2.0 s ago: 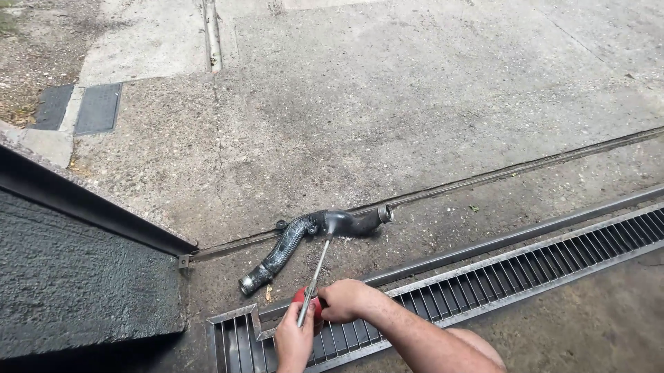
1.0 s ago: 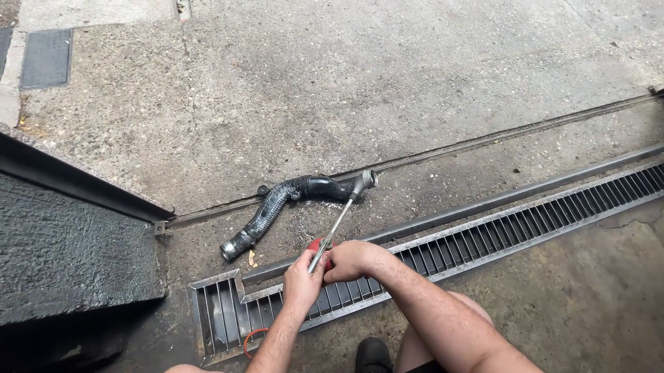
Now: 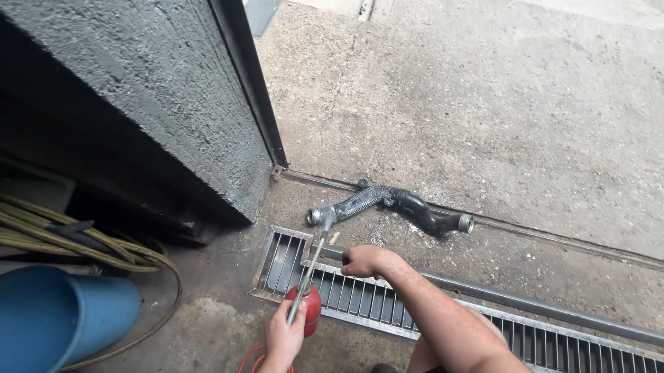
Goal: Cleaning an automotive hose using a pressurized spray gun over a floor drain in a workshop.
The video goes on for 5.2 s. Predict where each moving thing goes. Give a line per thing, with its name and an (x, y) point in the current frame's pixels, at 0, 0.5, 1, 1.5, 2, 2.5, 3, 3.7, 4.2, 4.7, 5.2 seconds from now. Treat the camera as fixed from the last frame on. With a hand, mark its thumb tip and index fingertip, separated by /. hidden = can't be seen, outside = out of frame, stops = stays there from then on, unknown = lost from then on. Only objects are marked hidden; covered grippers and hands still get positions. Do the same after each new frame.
spray gun with red canister: (303, 300) (298, 305) (305, 287) (327, 213) (358, 216) (406, 232) (372, 219) (354, 232) (345, 224) (330, 223) (298, 246)
left hand: (304, 303)/(301, 312) (300, 311)/(298, 319) (307, 291)/(304, 298) (321, 226)/(318, 223) (354, 221)/(347, 223) (395, 241)/(395, 241) (373, 221)/(365, 226) (353, 236)/(348, 238) (345, 225)/(339, 228) (330, 229)/(324, 232) (292, 251)/(289, 252)
right hand: (343, 271)/(348, 270) (331, 275)/(337, 270) (342, 256)/(352, 251) (395, 247)/(398, 242) (376, 265)/(381, 259) (386, 264)/(392, 247) (383, 270)/(385, 256) (367, 267)/(369, 261) (380, 241)/(382, 231) (377, 191)/(383, 185) (359, 217)/(343, 225)

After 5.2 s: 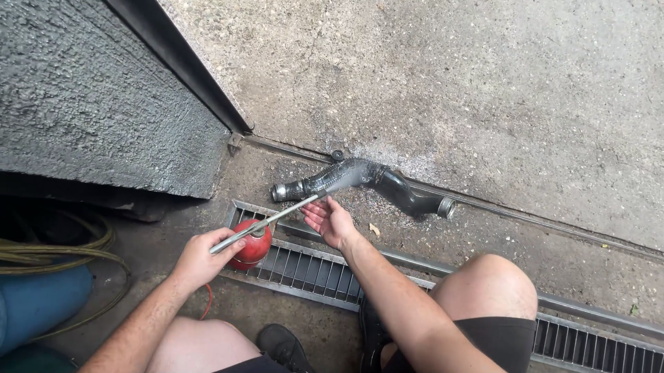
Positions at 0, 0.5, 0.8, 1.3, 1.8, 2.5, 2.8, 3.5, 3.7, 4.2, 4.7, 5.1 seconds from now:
curved black automotive hose: (363, 171) (363, 171) (363, 171) (363, 171) (363, 171) (363, 171) (363, 171) (360, 179) (359, 184) (358, 187) (356, 176) (351, 215)
spray gun with red canister: (251, 237) (200, 259) (203, 258) (261, 224) (323, 223) (344, 229) (294, 231) (264, 238) (270, 231) (250, 243) (225, 237) (248, 228)
left hand: (243, 244)/(241, 243) (195, 265)/(192, 267) (199, 264)/(196, 265) (259, 231)/(255, 232) (325, 223)/(320, 224) (341, 236)/(338, 236) (294, 237)/(288, 238) (262, 241)/(259, 244) (268, 236)/(265, 241) (246, 248)/(240, 251) (218, 243)/(215, 244) (241, 230)/(239, 229)
right hand: (328, 197)/(312, 203) (329, 216)/(321, 222) (336, 206)/(321, 214) (339, 210)/(326, 220) (386, 204)/(363, 208) (412, 222)/(396, 226) (442, 195)/(465, 210) (364, 192)/(391, 173) (365, 197)/(384, 181) (364, 200)/(378, 182) (375, 188)/(371, 173) (368, 220)/(363, 208)

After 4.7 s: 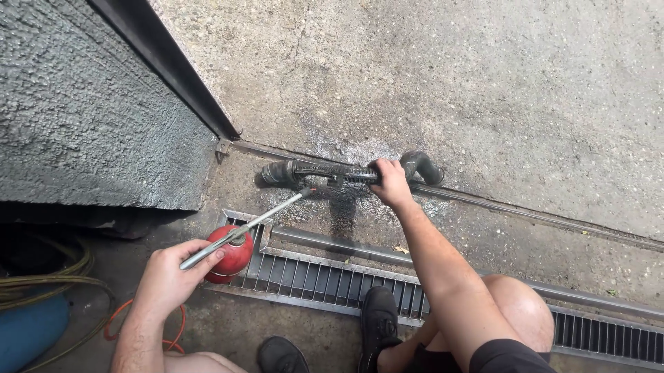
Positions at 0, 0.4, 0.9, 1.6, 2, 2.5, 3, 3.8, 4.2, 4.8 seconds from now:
curved black automotive hose: (353, 175) (348, 215) stops
spray gun with red canister: (229, 247) (253, 236) (220, 231) (244, 244) (255, 240) (306, 233) (334, 223) (388, 217) (370, 215) (322, 231)
left hand: (223, 254)/(219, 255) (247, 239)/(243, 238) (224, 228)/(214, 230) (245, 236)/(238, 236) (250, 244)/(246, 242) (303, 238)/(299, 235) (331, 229)/(323, 228) (392, 218)/(380, 214) (366, 221)/(359, 216) (315, 236)/(309, 232)
right hand: (373, 187)/(369, 171) (366, 219)/(359, 207) (349, 240)/(348, 219) (335, 240)/(338, 234) (335, 253)/(338, 251) (371, 222)/(371, 221) (391, 214)/(389, 210) (403, 215)/(391, 207) (445, 230)/(407, 207) (443, 220)/(405, 203)

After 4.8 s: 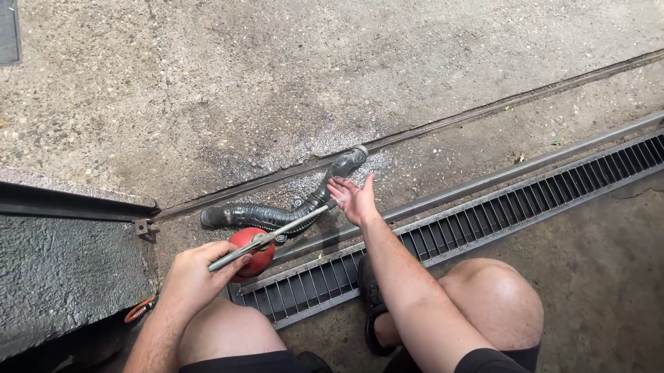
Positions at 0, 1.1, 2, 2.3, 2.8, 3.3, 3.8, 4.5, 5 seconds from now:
spray gun with red canister: (252, 249) (310, 189) (228, 265) (237, 261) (212, 279) (202, 285) (198, 300) (222, 257) (166, 311)
left hand: (246, 258)/(241, 256) (313, 192)/(303, 195) (229, 273)/(222, 272) (238, 270)/(229, 270) (212, 292)/(205, 290) (200, 297)/(195, 293) (193, 312)/(190, 307) (220, 258)/(214, 263) (163, 310)/(156, 303)
right hand: (372, 172)/(336, 176) (337, 198)/(329, 197) (331, 206)/(322, 215) (340, 206)/(323, 218) (338, 206)/(322, 218) (336, 206)/(319, 220) (331, 206)/(317, 223) (329, 209)/(318, 223) (309, 219)/(311, 218)

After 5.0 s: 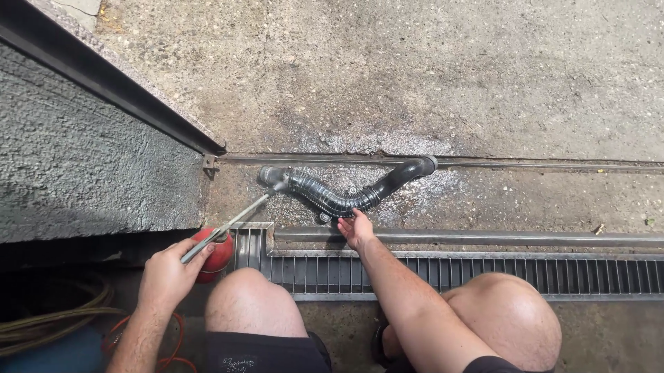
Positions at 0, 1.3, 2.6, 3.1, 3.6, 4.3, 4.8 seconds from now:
curved black automotive hose: (348, 205) (370, 179) (381, 187) (378, 189) (375, 186) (376, 183) (378, 180)
spray gun with red canister: (212, 249) (237, 234) (257, 235) (261, 233) (247, 237) (204, 252) (202, 262)
left hand: (210, 247)/(205, 238) (235, 243)/(230, 241) (252, 244)/(248, 242) (257, 238)/(251, 236) (244, 245)/(239, 241) (199, 258)/(192, 256) (197, 265)/(191, 259)
right hand: (355, 212)/(355, 211) (375, 174)/(388, 169) (403, 174)/(399, 180) (401, 173)/(398, 184) (399, 167)/(393, 177) (399, 162)/(393, 173) (395, 167)/(393, 174)

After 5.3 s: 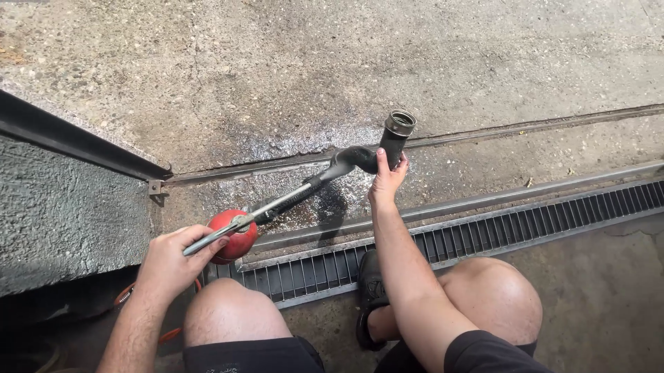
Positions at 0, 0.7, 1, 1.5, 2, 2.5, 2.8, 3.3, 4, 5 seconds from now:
curved black automotive hose: (340, 164) (346, 157) (346, 154) (381, 87) (398, 88) (397, 65) (439, 50) outside outside hidden
spray gun with red canister: (233, 230) (276, 216) (282, 202) (275, 171) (281, 212) (296, 216) (364, 234) hidden hidden hidden
left hand: (223, 241)/(218, 239) (267, 227)/(262, 223) (276, 214)/(269, 211) (260, 193)/(253, 184) (266, 242)/(258, 230) (283, 263)/(271, 250) outside/(293, 324) unknown
right hand: (377, 148)/(394, 149) (404, 138)/(393, 137) (391, 137)/(400, 128) (395, 78)/(427, 42) (407, 134)/(417, 93) (405, 135)/(402, 98) (456, 96)/(460, 36) outside outside unknown

